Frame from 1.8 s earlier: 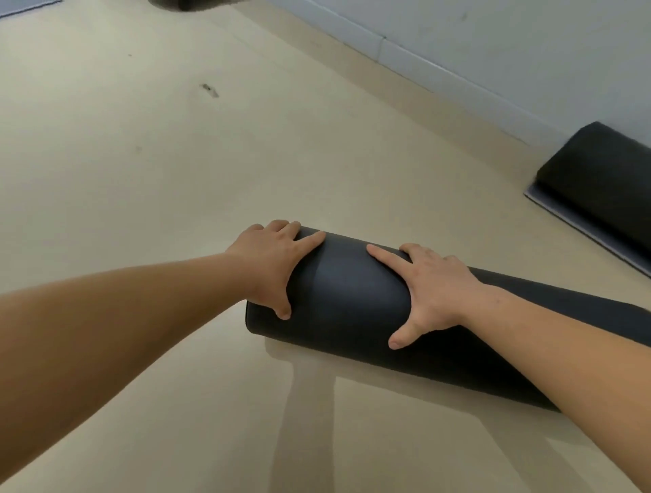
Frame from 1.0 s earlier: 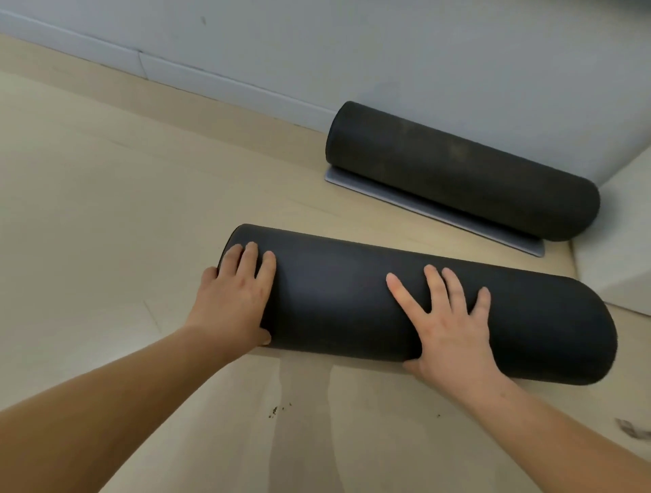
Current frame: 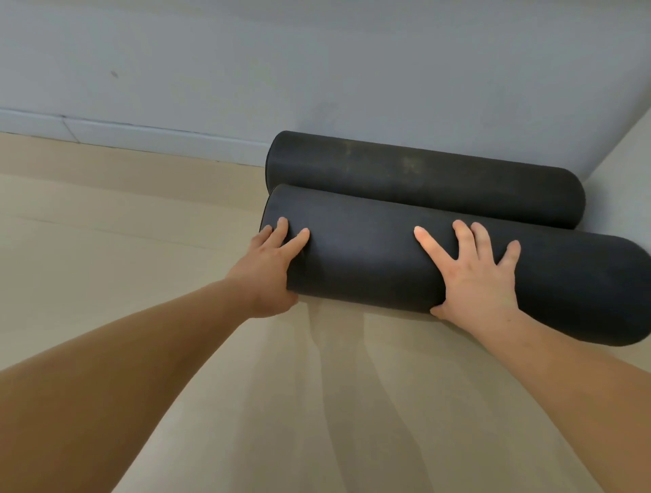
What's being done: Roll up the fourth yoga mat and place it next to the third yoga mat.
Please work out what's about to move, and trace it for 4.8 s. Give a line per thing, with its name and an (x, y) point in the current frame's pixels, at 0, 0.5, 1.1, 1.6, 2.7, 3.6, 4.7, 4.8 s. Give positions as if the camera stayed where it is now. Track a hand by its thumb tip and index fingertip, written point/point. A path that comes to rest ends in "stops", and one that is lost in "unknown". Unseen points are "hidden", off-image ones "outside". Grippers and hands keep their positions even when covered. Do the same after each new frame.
rolled black yoga mat: (453, 264) (417, 282) hidden hidden hidden hidden hidden hidden
left hand: (298, 290)/(305, 225) (216, 346)/(202, 286) outside unknown
right hand: (424, 307)/(425, 216) (256, 317)/(274, 292) outside unknown

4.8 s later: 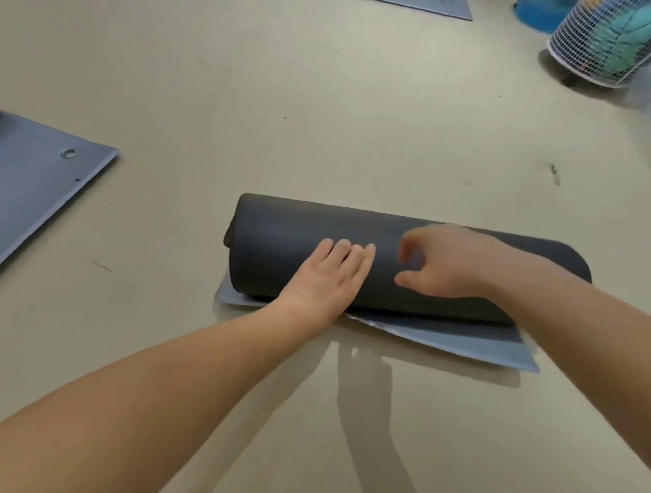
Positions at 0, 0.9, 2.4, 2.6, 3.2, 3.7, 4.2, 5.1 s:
black and blue-grey yoga mat: (402, 269) (414, 284) (473, 304) (459, 305) (511, 306) (454, 292) (430, 297) (431, 287)
left hand: (326, 289)/(373, 238) (337, 267)/(348, 206) (523, 442)/(498, 379) (528, 448)/(496, 385) (522, 374)/(508, 361) (397, 322)/(427, 235) (312, 253)/(244, 185) (294, 250)/(238, 186)
right hand: (396, 280)/(407, 266) (369, 316)/(374, 230) (558, 348)/(613, 316) (553, 358)/(609, 328) (543, 354)/(603, 321) (462, 345)/(475, 246) (420, 347)/(431, 242) (380, 325)/(374, 221)

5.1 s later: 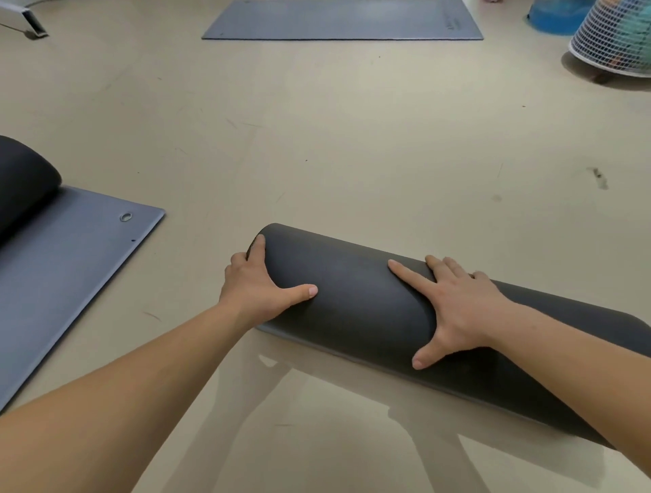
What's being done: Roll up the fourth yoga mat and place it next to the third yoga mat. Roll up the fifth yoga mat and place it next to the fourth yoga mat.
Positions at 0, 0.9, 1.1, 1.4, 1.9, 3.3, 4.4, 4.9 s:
black and blue-grey yoga mat: (448, 327) outside outside outside outside outside outside hidden
left hand: (316, 291)/(261, 234) (629, 363)/(596, 254) outside outside outside outside outside (306, 347)/(297, 297)
right hand: (408, 365)/(392, 255) outside outside outside outside outside outside (385, 301)/(391, 284)

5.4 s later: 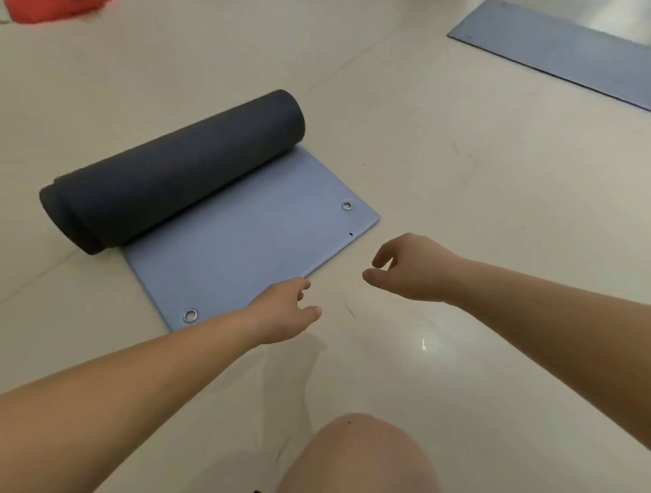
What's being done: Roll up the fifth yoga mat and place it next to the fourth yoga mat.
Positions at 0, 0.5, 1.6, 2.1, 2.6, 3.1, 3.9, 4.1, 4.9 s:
black and blue-grey yoga mat with eyelets: (183, 178) (183, 178) (226, 180) (255, 198) (271, 223) (278, 244) (286, 244) (297, 240) (318, 268)
left hand: (321, 306)/(309, 280) (281, 237)/(265, 222) (229, 190)/(206, 180) (258, 262)/(244, 242) (207, 292)/(163, 273) (175, 305)/(125, 314) (189, 316)/(135, 305) (202, 336)/(138, 308) (238, 377)/(161, 360)
right hand: (366, 270)/(376, 265) (321, 180)/(326, 181) (259, 167)/(253, 156) (216, 226)/(194, 184) (224, 270)/(225, 237) (248, 303)/(211, 246) (259, 285)/(206, 236) (268, 283)/(222, 232) (276, 323)/(251, 267)

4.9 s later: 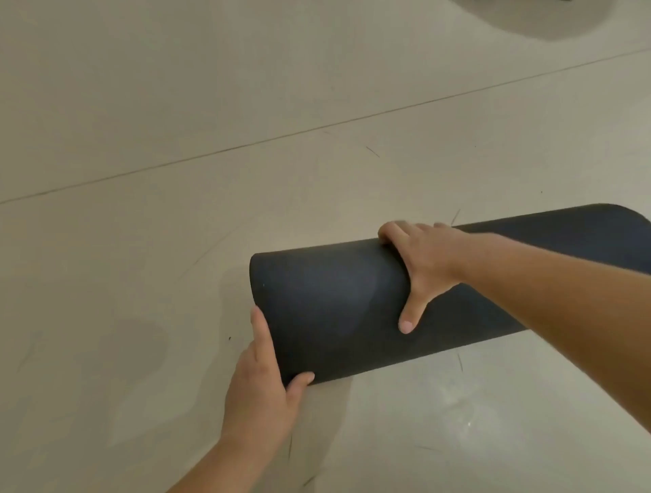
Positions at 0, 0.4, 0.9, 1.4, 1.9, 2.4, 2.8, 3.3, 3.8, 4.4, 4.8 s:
black and blue-grey yoga mat with eyelets: (463, 290) (505, 378) outside outside outside outside outside hidden hidden hidden hidden
left hand: (313, 366)/(249, 302) (272, 428)/(231, 371) outside/(281, 442) outside outside/(285, 453) outside/(380, 422) outside outside outside unknown
right hand: (399, 333)/(383, 248) (427, 450)/(391, 305) outside/(439, 435) outside outside/(423, 432) outside/(525, 447) outside outside unknown

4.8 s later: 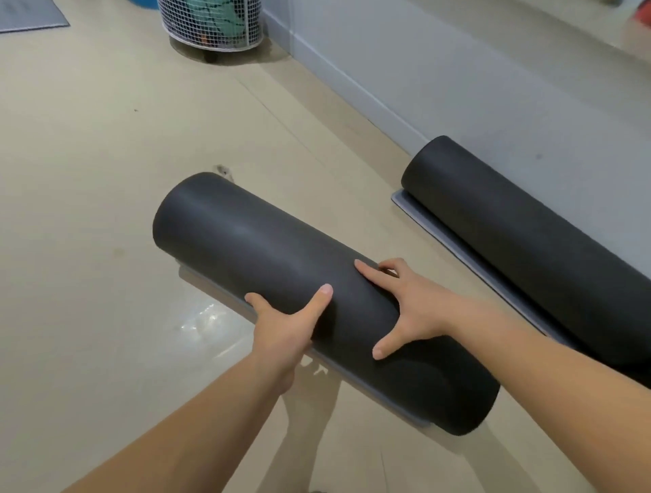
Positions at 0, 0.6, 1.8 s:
black and blue-grey yoga mat with eyelets: (325, 295) (422, 262) (511, 284)
left hand: (327, 284)/(256, 286) (446, 298)/(405, 280) (490, 294)/(460, 274)
right hand: (374, 355)/(359, 261) (455, 336)/(470, 258) (506, 342)/(546, 270)

